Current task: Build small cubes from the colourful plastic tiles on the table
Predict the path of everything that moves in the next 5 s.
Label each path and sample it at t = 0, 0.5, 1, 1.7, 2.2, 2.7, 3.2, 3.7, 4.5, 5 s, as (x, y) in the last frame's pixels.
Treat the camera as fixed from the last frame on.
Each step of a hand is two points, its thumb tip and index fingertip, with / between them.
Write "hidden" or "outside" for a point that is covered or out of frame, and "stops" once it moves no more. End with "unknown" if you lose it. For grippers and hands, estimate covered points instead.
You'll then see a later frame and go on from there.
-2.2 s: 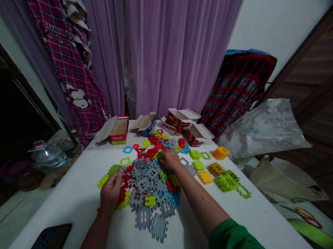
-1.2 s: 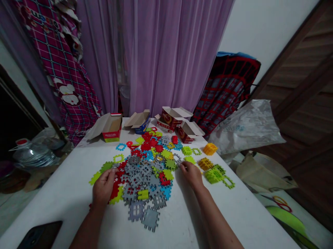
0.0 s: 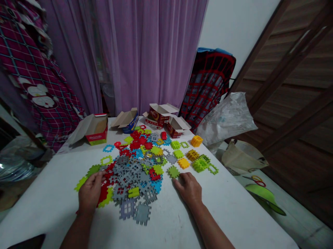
heap of mostly grey tiles: (132, 179) (132, 179) (132, 179) (132, 179) (130, 181) (128, 175) (128, 162) (131, 161) stops
right hand: (175, 178)/(178, 177) (176, 177)/(180, 174) (167, 167)/(166, 166) (159, 151)/(156, 150) (129, 206)/(122, 179) (133, 205)/(130, 182) (133, 164)/(134, 159) (134, 160)/(136, 158) (154, 164)/(155, 169) (160, 174)/(156, 166)

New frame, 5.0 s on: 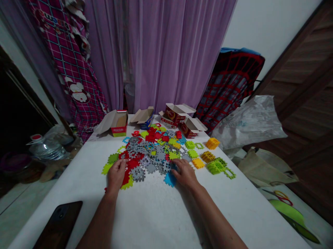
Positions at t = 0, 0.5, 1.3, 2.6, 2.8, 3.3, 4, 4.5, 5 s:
grey window tile: (167, 166) (171, 168) (173, 170) (204, 174) stops
grey window tile: hidden hidden hidden hidden hidden hidden (154, 157) (167, 169) (179, 175)
right hand: (174, 169)/(170, 162) (171, 171)/(175, 169) (177, 176)/(179, 172) (205, 180)/(209, 180) (205, 179)/(209, 179) (182, 171)/(180, 168) (155, 158)/(154, 157) (175, 172)/(171, 172) (176, 178)/(179, 173)

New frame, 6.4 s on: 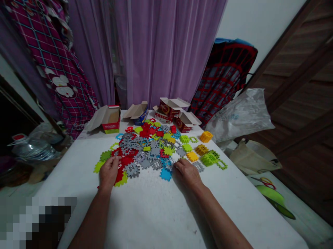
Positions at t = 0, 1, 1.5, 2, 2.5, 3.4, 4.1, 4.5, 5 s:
grey open-frame tile: (173, 160) (174, 165) (186, 169) (199, 166) (198, 166) hidden (199, 167) stops
left hand: (117, 157)/(120, 158) (118, 157)/(120, 158) (118, 157)/(120, 158) (117, 157)/(119, 157) (117, 157)/(119, 157) (115, 155)/(117, 156) (127, 162)/(128, 161) (138, 161)/(139, 159) (152, 169)/(153, 166)
right hand: (176, 168)/(173, 167) (174, 172)/(179, 170) (189, 173)/(192, 171) (201, 169)/(204, 170) (200, 171)/(203, 171) (185, 164)/(183, 163) (162, 155)/(160, 154) (172, 170)/(168, 170) (170, 172)/(168, 170)

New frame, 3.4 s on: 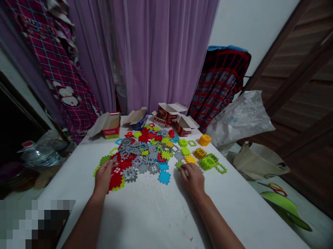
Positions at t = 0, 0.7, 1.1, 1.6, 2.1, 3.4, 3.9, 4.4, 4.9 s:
lavender-grey window tile: hidden hidden hidden (155, 175) (155, 174) (198, 169) stops
left hand: (113, 160)/(116, 161) (125, 167)/(126, 165) (136, 166)/(137, 163) (150, 174)/(151, 170) (147, 176)/(151, 170) (147, 176)/(151, 174) stops
right hand: (182, 168)/(181, 168) (160, 159)/(158, 159) (169, 174)/(165, 174) (168, 177)/(166, 175) (156, 183)/(161, 179) (199, 175)/(204, 174) (199, 175)/(202, 174) (197, 175)/(200, 174) (174, 182)/(174, 178)

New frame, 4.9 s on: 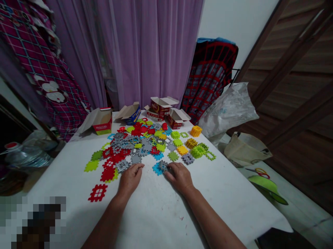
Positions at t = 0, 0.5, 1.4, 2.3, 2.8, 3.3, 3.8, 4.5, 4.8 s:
grey window tile: (163, 166) (172, 165) (172, 167) (188, 159) stops
grey window tile: hidden hidden hidden hidden hidden hidden (133, 152) (151, 171) (152, 171)
left hand: (140, 168)/(144, 167) (140, 168)/(144, 167) (140, 168)/(144, 166) (140, 168)/(144, 167) (140, 168)/(144, 167) (138, 169)/(143, 167) (116, 169)/(121, 164) (118, 168)/(123, 164) (118, 168)/(123, 164)
right hand: (167, 171)/(166, 168) (177, 170)/(180, 168) (173, 173)/(178, 171) (191, 163)/(194, 162) (190, 163)/(195, 161) (183, 161)/(182, 160) (131, 151)/(132, 147) (168, 165)/(165, 163) (154, 177)/(157, 167)

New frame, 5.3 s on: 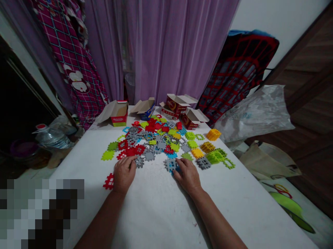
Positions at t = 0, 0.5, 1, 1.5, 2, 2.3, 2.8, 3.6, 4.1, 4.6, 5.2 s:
grey window tile: (170, 165) (171, 163) (202, 161) stops
grey square tile: hidden hidden hidden hidden hidden hidden hidden (142, 134) (162, 162) stops
right hand: (176, 170)/(175, 159) (171, 169)/(178, 167) (202, 167)/(206, 167) (208, 167)/(211, 167) (208, 169)/(212, 167) (212, 174)/(207, 172) (210, 171)/(206, 170) (144, 134)/(144, 135) (169, 158)/(168, 163) (168, 168)/(169, 159) (171, 166)/(170, 159)

